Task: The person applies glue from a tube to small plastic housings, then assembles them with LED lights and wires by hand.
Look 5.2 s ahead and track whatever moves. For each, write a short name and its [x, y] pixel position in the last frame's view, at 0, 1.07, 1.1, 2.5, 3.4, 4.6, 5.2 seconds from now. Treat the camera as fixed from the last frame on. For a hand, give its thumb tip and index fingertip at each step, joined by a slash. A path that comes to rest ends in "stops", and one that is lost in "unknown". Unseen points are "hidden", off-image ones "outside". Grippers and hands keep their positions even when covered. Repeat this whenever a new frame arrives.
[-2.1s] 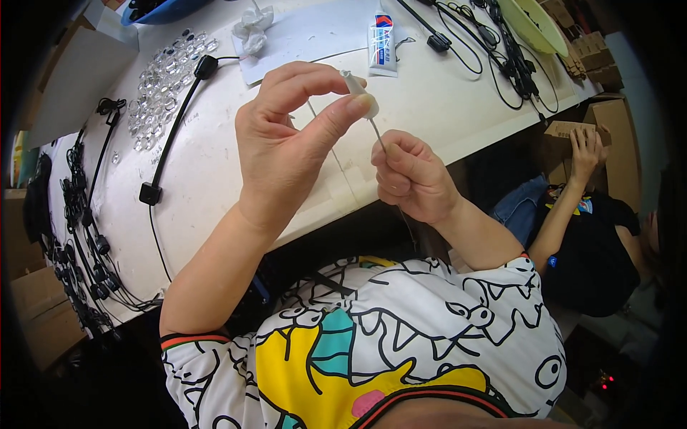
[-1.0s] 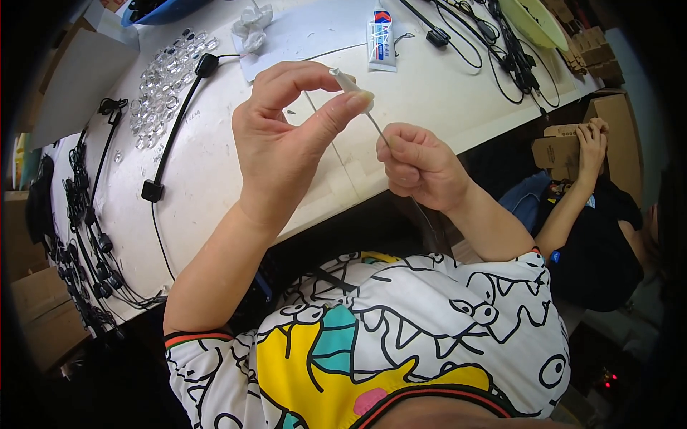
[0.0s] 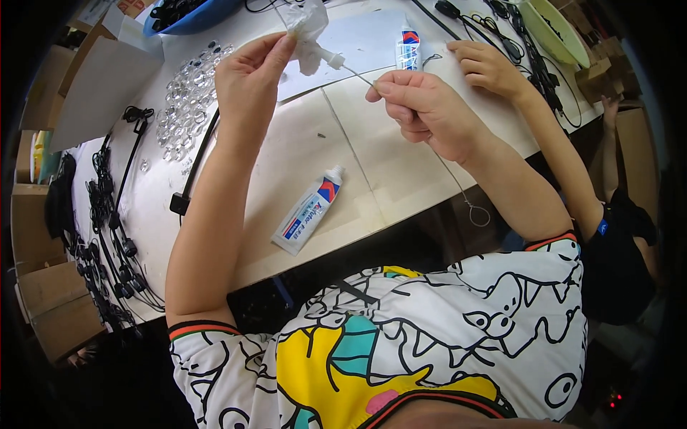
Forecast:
white conical glue nozzle: [331, 58] [350, 62] [351, 61] [338, 126] [360, 145] [341, 220] [347, 187]
thin metal wire with looped end: [408, 110] [423, 125] [424, 125] hidden hidden hidden hidden
white Kafuter glue tube: [308, 211] [308, 211] [308, 211] [308, 211] [309, 209] [306, 244] [315, 238]
crumpled white tissue: [307, 34] [300, 55] [326, 53] stops
left hand: [290, 39]/[292, 38] [300, 65]/[284, 56] [302, 65]/[285, 56] [331, 138]/[327, 126] [298, 213]/[303, 187] [321, 241]/[315, 217] [332, 239]/[329, 216]
right hand: [383, 88]/[376, 100] [402, 95]/[392, 109] [400, 95]/[391, 108] [340, 149]/[340, 124] [361, 157]/[347, 143] [343, 230]/[331, 218] [346, 220]/[329, 197]

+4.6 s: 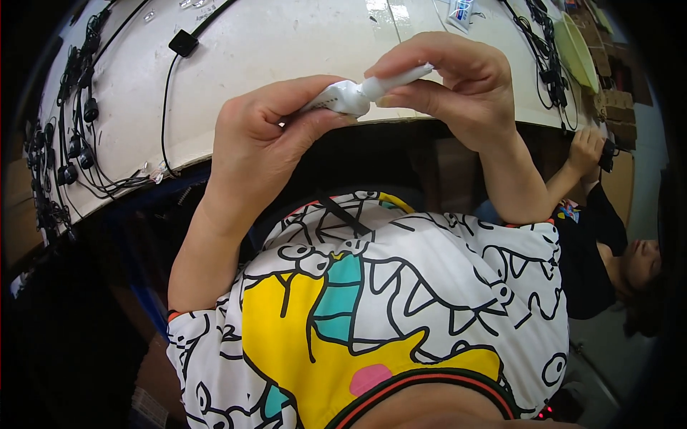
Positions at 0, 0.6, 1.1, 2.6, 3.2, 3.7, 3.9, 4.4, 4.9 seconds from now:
white conical glue nozzle: [393, 80] [398, 62] [405, 50] [402, 43] [378, 29] outside [252, 6] [324, 36] [332, 58]
white Kafuter glue tube: [331, 102] [345, 101] [352, 88] [353, 91] [334, 87] [324, 62] [303, 68] [336, 122] [341, 130]
left hand: [340, 115]/[344, 85] [357, 115]/[358, 91] [360, 102]/[359, 79] [374, 92]/[370, 76] [355, 86]/[348, 69] [300, 40]/[297, 21] [309, 61]/[300, 41] [325, 91]/[319, 64] [327, 100]/[328, 86]
right hand: [390, 94]/[382, 73] [384, 95]/[370, 68] [388, 85]/[383, 65] [394, 59]/[382, 49] [371, 52]/[358, 45] [336, 95]/[346, 96] [325, 113]/[350, 96] [343, 84]/[361, 84] [340, 99]/[360, 92]

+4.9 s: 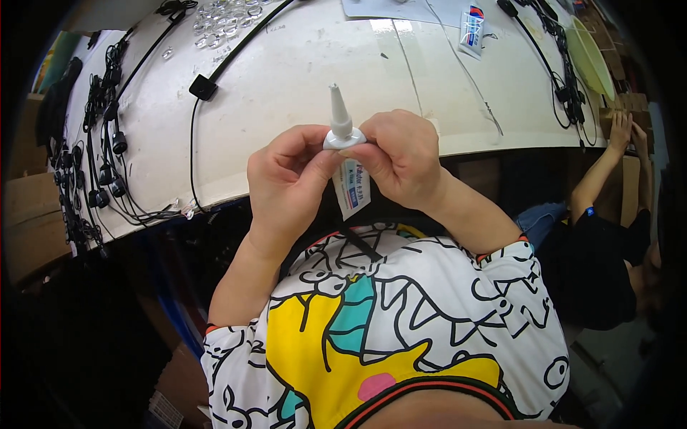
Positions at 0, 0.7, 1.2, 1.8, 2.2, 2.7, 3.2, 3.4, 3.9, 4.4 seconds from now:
white conical glue nozzle: [339, 112] [387, 33] [396, 36] [371, 56] [345, 83] [351, 111] [348, 109] [348, 105] [398, 44] [392, 44]
white Kafuter glue tube: [350, 172] [367, 120] [368, 123] [365, 137] [356, 152] [362, 170] [360, 169] [361, 165] [408, 128] [408, 122]
black gooseneck lamp housing with LED and cord: [243, 41] [243, 41] [243, 41] [243, 41] [243, 41] [243, 41] [243, 41] [243, 41] [243, 41] outside
left hand: [336, 151]/[337, 138] [351, 164]/[352, 150] [355, 170]/[357, 167] [351, 148]/[346, 117] [343, 133]/[341, 112] [348, 153]/[350, 131] [347, 152]/[350, 132] [346, 147]/[349, 128] [142, 40]/[145, 24] outside
right hand: [347, 151]/[364, 143] [376, 85]/[390, 92] [355, 144]/[349, 134] [377, 116]/[377, 126] [363, 132]/[368, 136] [352, 153]/[370, 141] [353, 149]/[373, 143] [350, 141]/[368, 135] [408, 86]/[404, 99] [408, 79]/[401, 96]

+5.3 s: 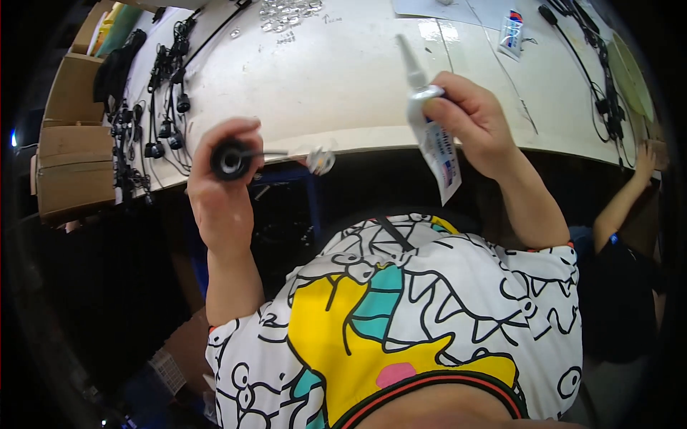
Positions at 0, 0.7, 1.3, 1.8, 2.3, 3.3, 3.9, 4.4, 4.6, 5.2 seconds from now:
white conical glue nozzle: [411, 63] [351, 195] [342, 199] [347, 187] [453, 39] [508, 2] [521, 10] stops
thin metal wire with looped end: [502, 64] [502, 64] [502, 64] [502, 64] [502, 64] [502, 64] [502, 64] [502, 64] [502, 64] [525, 83]
white Kafuter glue tube: [435, 145] [425, 227] [414, 217] [420, 203] [474, 100] [521, 38] [532, 44] stops
crumpled white tissue: [444, 2] [444, 2] [444, 2] [444, 2] [444, 2] [444, 2] outside stops
black gooseneck lamp housing with LED and cord: [231, 161] [335, 176] [336, 178] [344, 171] [307, 161] [307, 158] [299, 176] [288, 171] [294, 168] [303, 168]
left hand: [224, 171]/[246, 127] [351, 185]/[345, 173] [349, 187]/[349, 176] [359, 180]/[354, 166] [333, 170]/[327, 140] [339, 170]/[331, 138] [328, 187]/[319, 156] [321, 181]/[310, 148] [327, 177]/[315, 145] [333, 179]/[324, 150]
right hand: [432, 106]/[426, 116] [384, 208]/[383, 217] [370, 197]/[369, 212] [368, 183]/[373, 193] [467, 52]/[452, 64] [513, 12]/[521, 19] outside outside [537, 74]/[547, 67] [535, 106]/[538, 105]

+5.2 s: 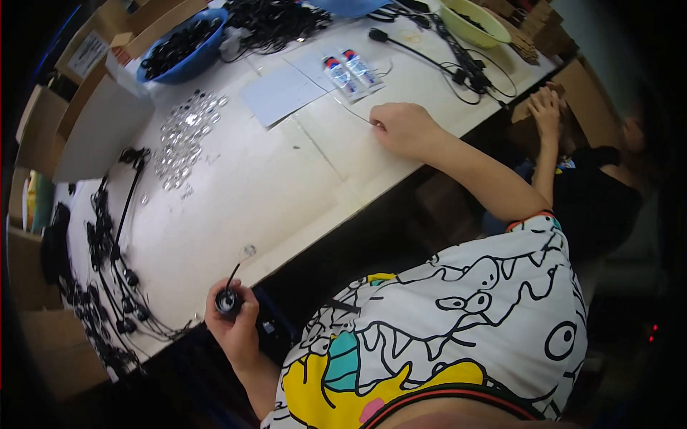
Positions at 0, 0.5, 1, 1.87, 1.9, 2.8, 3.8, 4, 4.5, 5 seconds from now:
thin metal wire with looped end: [360, 117] [258, 259] [245, 292] hidden hidden [276, 30] [217, 253] [216, 259] [220, 268] [231, 282]
crumpled white tissue: [230, 47] [230, 47] [230, 47] [230, 47] [230, 47] [243, 38] [167, 272] [175, 266] [172, 266] [184, 281]
black gooseneck lamp housing with LED and cord: [228, 304] [190, 299] [191, 324] [190, 299] [188, 302] [178, 288] [170, 299] [172, 317] [174, 310] [174, 311]
left hand: [250, 302]/[232, 283] [202, 277]/[194, 283] [209, 301]/[192, 306] [199, 286]/[200, 276] [194, 288]/[200, 279] [194, 270]/[190, 260] [173, 276]/[171, 271] [174, 293]/[165, 277] [182, 285]/[168, 274] [180, 288]/[159, 277]
right hand: [380, 128]/[383, 125] [333, 258]/[326, 260] [321, 277]/[313, 279] [299, 187]/[293, 184] [304, 146]/[297, 144] [252, 26]/[260, 27] [236, 256]/[240, 252] [235, 258]/[237, 256] [238, 266]/[242, 267] [256, 276]/[257, 278]

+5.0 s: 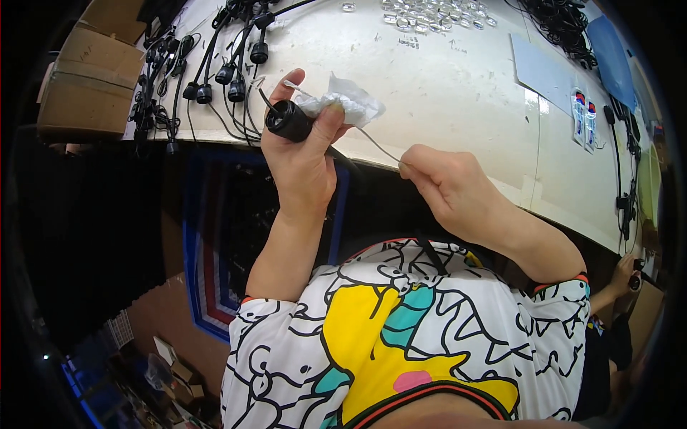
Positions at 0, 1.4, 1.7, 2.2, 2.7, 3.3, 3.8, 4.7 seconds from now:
thin metal wire with looped end: [386, 152] [398, 152] [397, 152] [410, 174] [449, 175] [617, 158] [631, 141] hidden
crumpled white tissue: [340, 103] [358, 120] [355, 120] [345, 114] [339, 101] [307, 116] [348, 121] [359, 136]
black gooseneck lamp housing with LED and cord: [289, 120] [309, 135] [313, 137] [295, 130] [295, 120] [277, 132] [318, 127] [331, 131]
left hand: [333, 105]/[307, 74] [360, 133]/[337, 96] [363, 130]/[341, 99] [343, 116]/[319, 81] [340, 105]/[315, 72] [310, 123]/[303, 99] [348, 121]/[344, 115] [366, 141]/[360, 117]
right hand: [416, 172]/[415, 175] [424, 174]/[421, 174] [423, 172]/[422, 172] [437, 201]/[433, 198] [492, 206]/[490, 212] [616, 166]/[609, 155] [625, 140]/[624, 136] unknown

